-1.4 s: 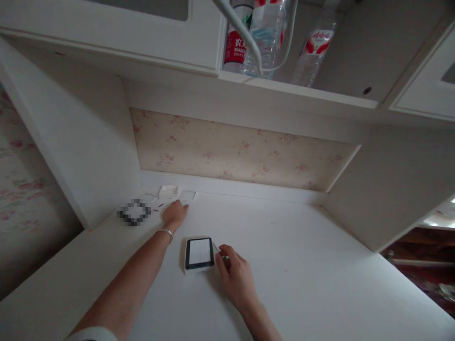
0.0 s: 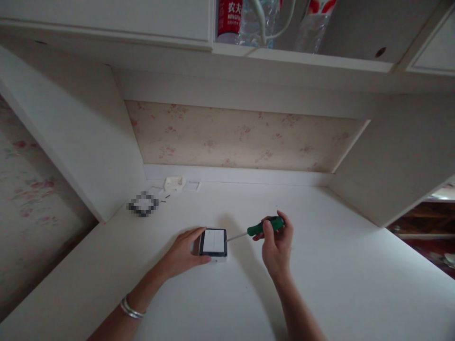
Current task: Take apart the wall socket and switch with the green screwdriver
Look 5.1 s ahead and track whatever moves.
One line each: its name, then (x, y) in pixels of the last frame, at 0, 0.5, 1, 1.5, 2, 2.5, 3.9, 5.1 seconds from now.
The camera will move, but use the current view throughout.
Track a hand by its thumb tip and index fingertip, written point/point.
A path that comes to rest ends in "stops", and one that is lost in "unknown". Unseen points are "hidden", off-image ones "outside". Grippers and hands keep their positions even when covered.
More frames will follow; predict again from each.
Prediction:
green screwdriver: (259, 228) (253, 229) (252, 229) (252, 229) (253, 240) (252, 241) (251, 241) (243, 238)
white switch rocker: (218, 241) (215, 241) (213, 241) (213, 242) (213, 241) (213, 242) (192, 211) (189, 195)
left hand: (208, 259)/(208, 229) (215, 255)/(213, 227) (216, 258)/(216, 231) (214, 257)/(215, 231) (214, 256)/(215, 230) (213, 257)/(215, 231) (192, 207)/(191, 206) (205, 258)/(208, 233)
right hand: (267, 224)/(277, 213) (260, 227)/(269, 216) (258, 219)/(260, 225) (255, 237)/(252, 226) (262, 247)/(263, 238) (261, 238)/(261, 237) (259, 238)/(260, 240) (246, 231)/(250, 235)

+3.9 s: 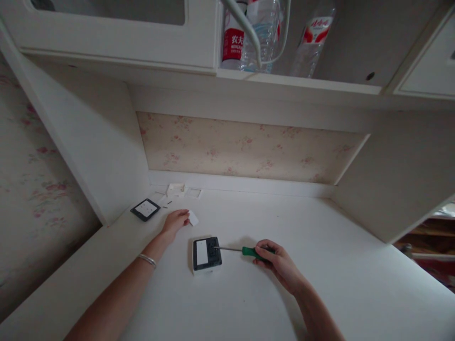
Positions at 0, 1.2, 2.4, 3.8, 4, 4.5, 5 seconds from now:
green screwdriver: (249, 251) (241, 247) (254, 245) (239, 234) stops
white switch rocker: (193, 218) (190, 202) stops
white switch rocker: (202, 252) (202, 251) (185, 219) (182, 207) stops
left hand: (192, 214)/(191, 213) (203, 267)/(207, 241) (189, 223)/(184, 211) (205, 276)/(207, 240) stops
right hand: (258, 248)/(258, 250) (244, 240)/(248, 245) (266, 242)/(268, 245) (243, 221)/(247, 218) (241, 220)/(245, 217) stops

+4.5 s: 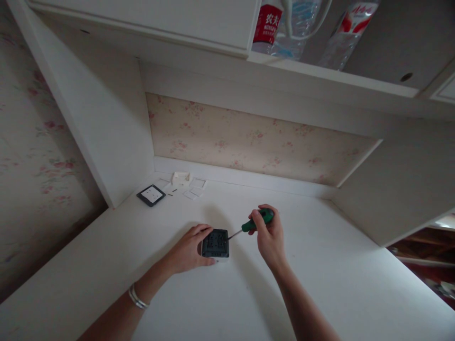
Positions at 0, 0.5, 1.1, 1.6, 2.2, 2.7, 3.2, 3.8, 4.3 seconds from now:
green screwdriver: (250, 224) (250, 225) (247, 224) (233, 217) (237, 216) (239, 214) (237, 213) (238, 220) (240, 218)
right hand: (255, 213)/(258, 208) (253, 214)/(257, 208) (248, 214)/(252, 206) (228, 201)/(231, 198) (236, 208)/(232, 200) (235, 198)/(238, 189) (232, 206)/(232, 195) (239, 212)/(233, 203) (240, 205)/(240, 200)

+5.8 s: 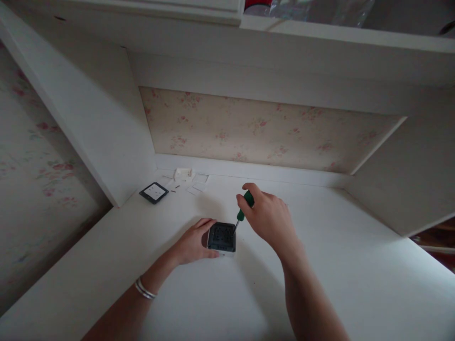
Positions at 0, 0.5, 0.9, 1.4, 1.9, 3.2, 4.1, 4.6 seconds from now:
right hand: (241, 196)/(246, 192) (242, 198)/(249, 195) (241, 202)/(239, 195) (241, 201)/(242, 191) (247, 201)/(246, 193) (248, 203)/(248, 194) (241, 202)/(239, 196) (240, 212)/(237, 206)

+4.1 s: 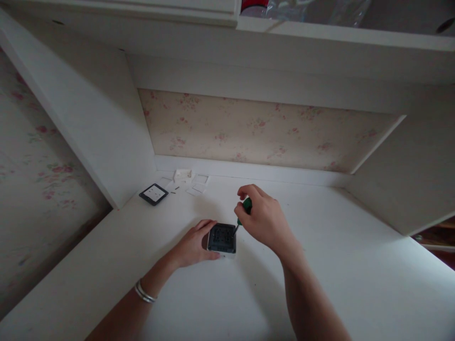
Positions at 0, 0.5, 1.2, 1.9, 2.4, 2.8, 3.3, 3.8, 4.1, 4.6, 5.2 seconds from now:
green screwdriver: (242, 215) (241, 217) (235, 217) (237, 217) (233, 218) (233, 217) (231, 217) (230, 217) (231, 219) (231, 220) (213, 218)
right hand: (241, 203)/(239, 197) (240, 213)/(236, 207) (235, 215)/(231, 206) (230, 206)/(242, 202) (229, 207)/(230, 204) (231, 209)/(228, 206) (227, 213)/(230, 206) (231, 215)/(225, 207) (229, 213)/(226, 207) (233, 213)/(228, 208) (216, 208)/(216, 209)

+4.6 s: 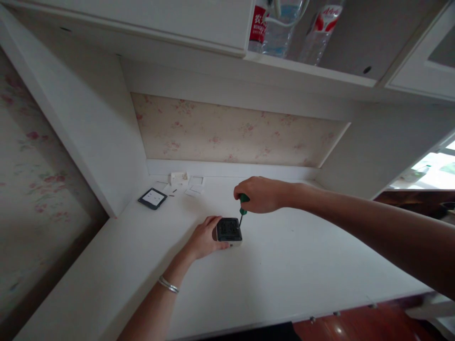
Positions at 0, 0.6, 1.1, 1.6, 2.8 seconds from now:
green screwdriver: (243, 209) (228, 209) (229, 208) (229, 208) (225, 210)
right hand: (245, 203)/(238, 200) (231, 201)/(228, 202) (231, 199)/(230, 201) (230, 199)/(230, 202) (224, 212)/(218, 204)

